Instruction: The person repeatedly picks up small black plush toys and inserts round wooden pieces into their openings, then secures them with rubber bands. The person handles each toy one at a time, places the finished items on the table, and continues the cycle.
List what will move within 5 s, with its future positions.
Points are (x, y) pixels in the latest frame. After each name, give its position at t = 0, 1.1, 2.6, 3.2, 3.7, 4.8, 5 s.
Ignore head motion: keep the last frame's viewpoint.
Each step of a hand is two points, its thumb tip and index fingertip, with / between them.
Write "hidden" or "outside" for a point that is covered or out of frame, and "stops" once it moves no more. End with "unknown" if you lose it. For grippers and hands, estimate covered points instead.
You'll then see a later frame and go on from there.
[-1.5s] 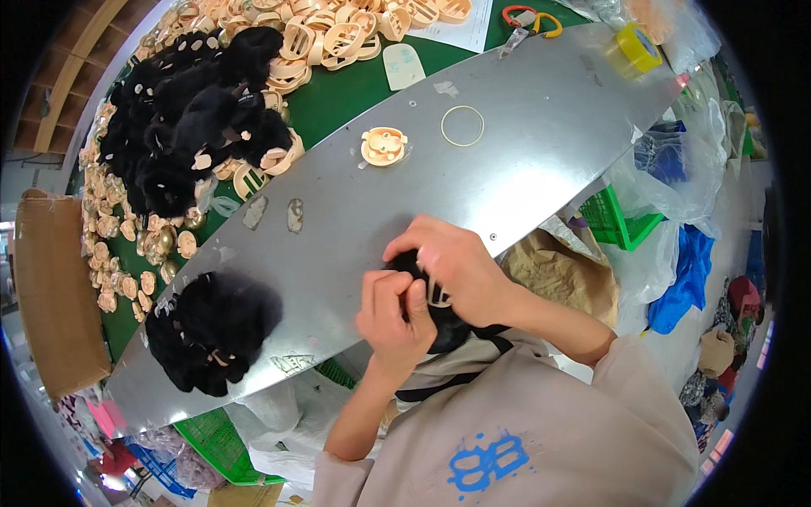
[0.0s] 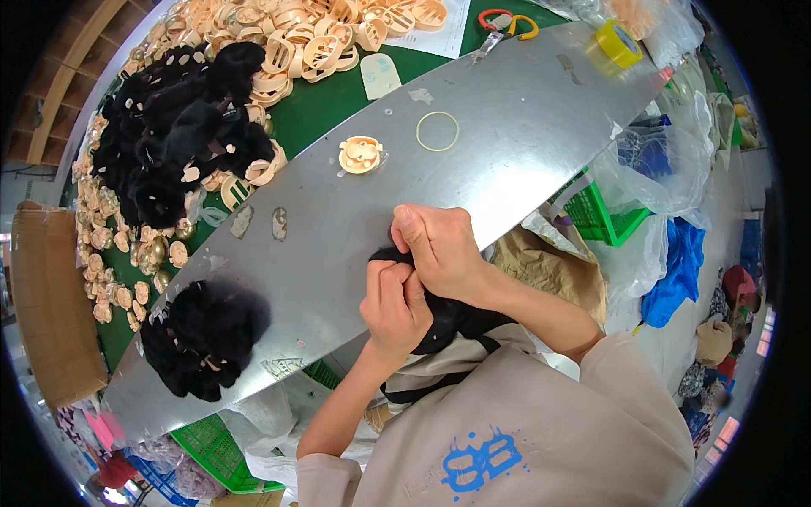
black plush toy: (424, 302) (217, 384) (251, 396) stops
black plush toy: (198, 133) (198, 133) (194, 135) (248, 246) (376, 351) (340, 357) (346, 360)
round gold and beige shell: (360, 155) (360, 155) (366, 186) (468, 225) (424, 310) (441, 294) (445, 346)
left hand: (418, 267)/(411, 270) (188, 363)/(186, 370) (225, 166)/(210, 125) (207, 234)/(200, 217) (362, 376)/(358, 319) (350, 365)/(336, 336) (355, 361)/(332, 335)
right hand: (398, 213)/(405, 238) (386, 289)/(375, 256) (363, 190)/(371, 172) (460, 227)/(444, 206) (384, 328)/(395, 323) (436, 293)/(416, 261) (437, 343)/(410, 305)

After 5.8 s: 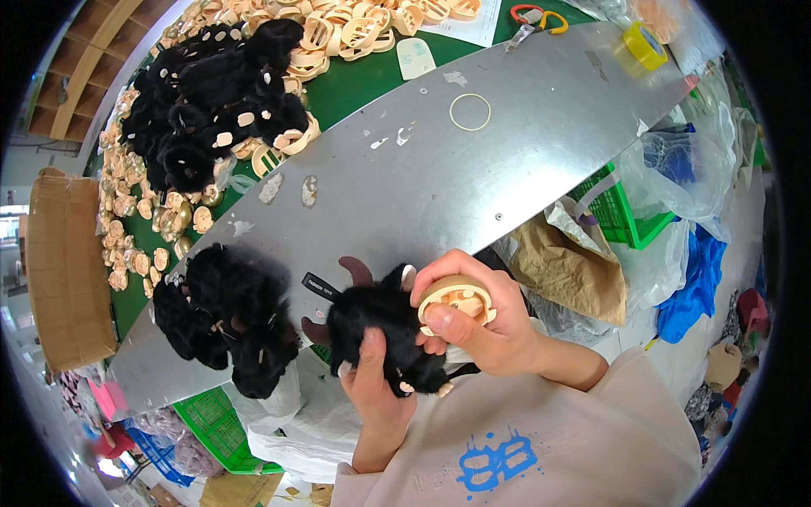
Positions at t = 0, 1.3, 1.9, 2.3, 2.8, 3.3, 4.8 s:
black plush toy: (383, 335) (375, 319) (411, 340) (414, 340) (420, 339) (418, 349) (390, 332)
round gold and beige shell: (456, 305) (407, 316) (439, 304) (432, 302) (424, 282) (424, 297) (426, 321)
left hand: (367, 333)/(383, 308) (356, 328)/(360, 297) (391, 342)/(400, 310) (362, 325)/(391, 302) (375, 330)/(397, 301) (374, 340)/(391, 302) (380, 331)/(374, 316)
right hand: (431, 313)/(415, 296) (393, 335)/(388, 282) (415, 324)/(414, 292) (410, 324)/(406, 294) (403, 295)/(401, 284) (404, 310)/(400, 300) (401, 338)/(405, 295)

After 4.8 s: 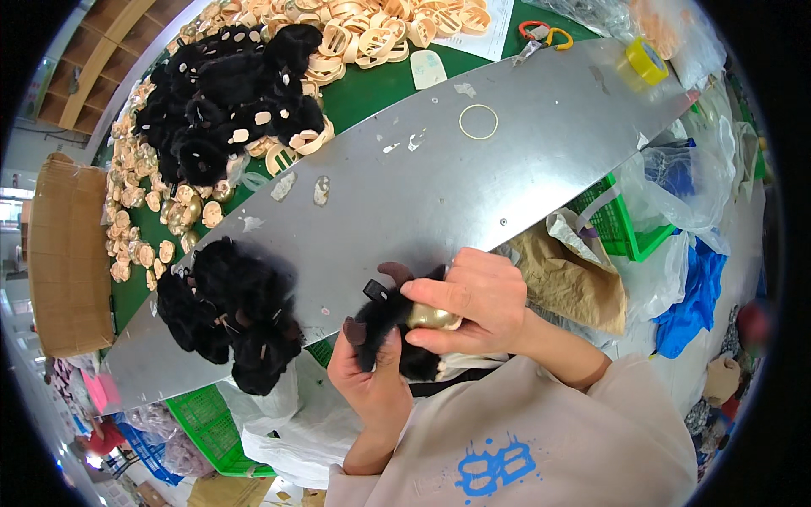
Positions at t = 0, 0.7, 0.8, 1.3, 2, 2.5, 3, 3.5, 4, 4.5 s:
black plush toy: (397, 327) (409, 324) (424, 324) (442, 333) (465, 393) (474, 390) (472, 401) (447, 360) (406, 354) (447, 363)
round gold and beige shell: (433, 316) (443, 319) (452, 326) (475, 345) hidden hidden hidden hidden hidden hidden
left hand: (388, 326)/(381, 311) (427, 331)/(399, 328) (435, 337)/(410, 321) (442, 348)/(435, 324) (447, 390)/(446, 371) (483, 401)/(447, 383) (463, 389)/(438, 393) (444, 359)/(412, 365) (406, 339)/(380, 328) (428, 382)/(432, 386)
right hand: (408, 332)/(414, 289) (446, 334)/(433, 271) (458, 339)/(443, 250) (484, 375)/(444, 324) (484, 391)/(499, 379) (484, 413)/(485, 375) (484, 402)/(498, 389) (438, 368)/(455, 342) (438, 376)/(441, 361) (458, 360)/(469, 353)

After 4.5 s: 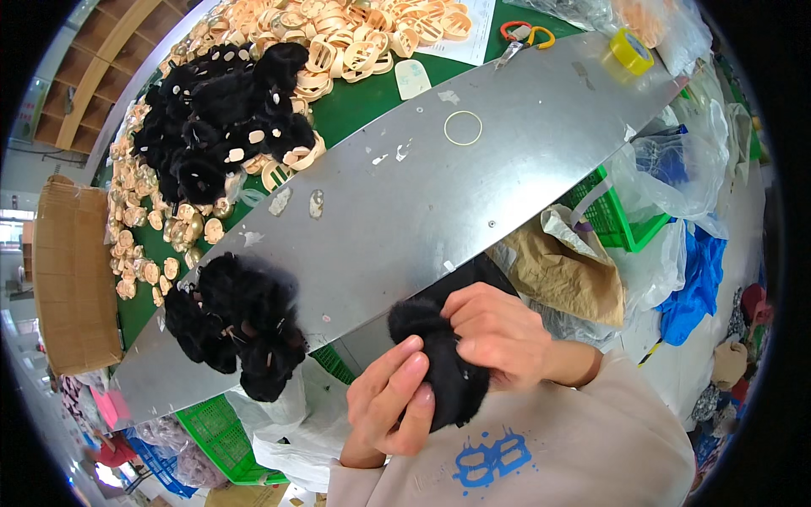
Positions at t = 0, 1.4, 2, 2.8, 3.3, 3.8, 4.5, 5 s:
black plush toy: (440, 361) (405, 337) (370, 312) (327, 316) (393, 355) (391, 347) (366, 284) (382, 294)
beige slotted ring: hidden hidden hidden (365, 111) (388, 339) (413, 355) (392, 296) (382, 295)
left hand: (423, 380)/(426, 383) (419, 331)/(363, 285) (374, 326)/(326, 287) (332, 329)/(317, 313) (407, 338)/(386, 324) (430, 330)/(391, 320) (366, 312)/(373, 304) (380, 298)/(380, 313)
right hand: (450, 358)/(459, 351) (421, 335)/(396, 303) (377, 289)/(373, 276) (374, 137)/(377, 128) (352, 305)/(373, 301) (364, 311)/(396, 322) (384, 309)/(410, 289) (385, 275)/(368, 261)

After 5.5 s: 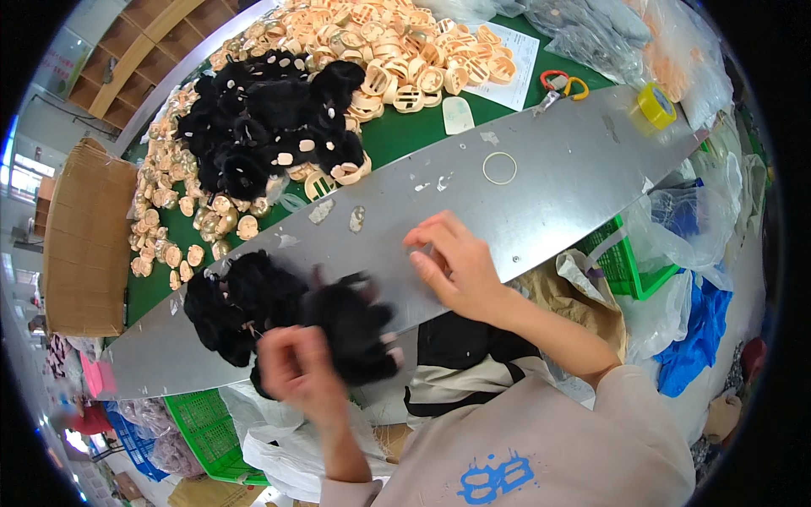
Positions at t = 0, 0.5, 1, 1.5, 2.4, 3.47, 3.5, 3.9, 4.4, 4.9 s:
black plush toy: (351, 330) (272, 308) (273, 296) (277, 302) (284, 318) stops
black plush toy: (329, 150) (329, 150) (329, 150) (329, 150) (318, 147) (444, 313) (444, 314) (442, 324) (458, 312) (405, 312)
round gold and beige shell: hidden hidden hidden (283, 173) (509, 214) (495, 285) (495, 286) (494, 305) (498, 314) (503, 326)
left hand: (304, 328)/(306, 338) (270, 322)/(231, 307) (311, 318)/(264, 295) (343, 335)/(299, 317) (323, 161)/(317, 134) (411, 310)/(394, 277) (409, 312)/(393, 276) (422, 315)/(399, 286) (452, 358)/(438, 308) (415, 333)/(395, 290)
right hand: (417, 258)/(413, 244) (333, 193)/(328, 188) (314, 184)/(312, 177) (295, 184)/(296, 176) (502, 223)/(505, 208) (458, 296)/(461, 277) (457, 295)/(462, 281) (456, 307)/(465, 306) (441, 345)/(450, 332) (486, 341)/(475, 313)

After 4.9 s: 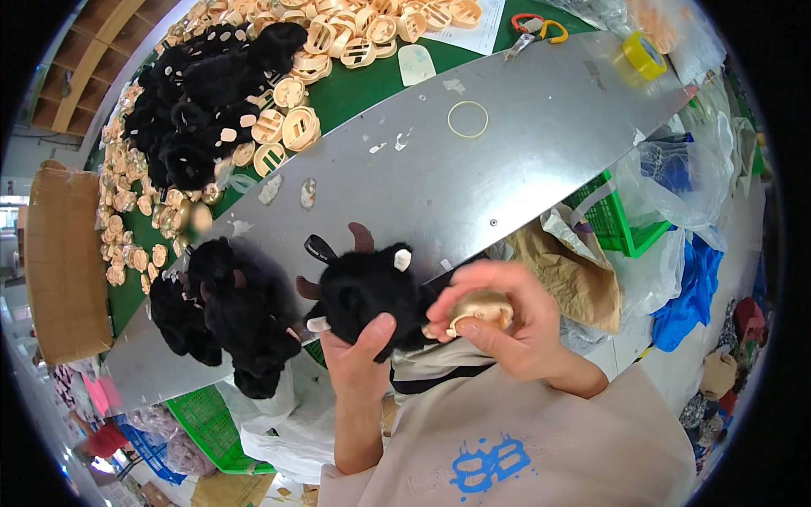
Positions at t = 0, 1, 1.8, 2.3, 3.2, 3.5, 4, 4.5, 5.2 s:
black plush toy: (369, 297) (401, 327) (405, 334) (408, 338) (404, 341) (406, 338) (414, 325) (447, 330) (432, 316)
round gold and beige shell: (480, 313) (464, 308) (475, 321) (479, 319) (479, 332) (456, 317) (445, 312) (477, 304) (461, 303)
left hand: (381, 321)/(357, 271) (374, 328)/(388, 284) (402, 336)/(387, 292) (414, 354)/(393, 309) (418, 349)/(396, 314) (423, 338)/(394, 310) (410, 336)/(399, 311) (419, 337)/(437, 301) (446, 335)/(431, 305)
right hand: (461, 330)/(445, 301) (438, 316)/(437, 288) (451, 326)/(447, 302) (453, 324)/(451, 299) (453, 336)/(452, 309) (433, 312)/(444, 282) (422, 339)/(417, 301) (453, 322)/(448, 293) (458, 309)/(439, 283)

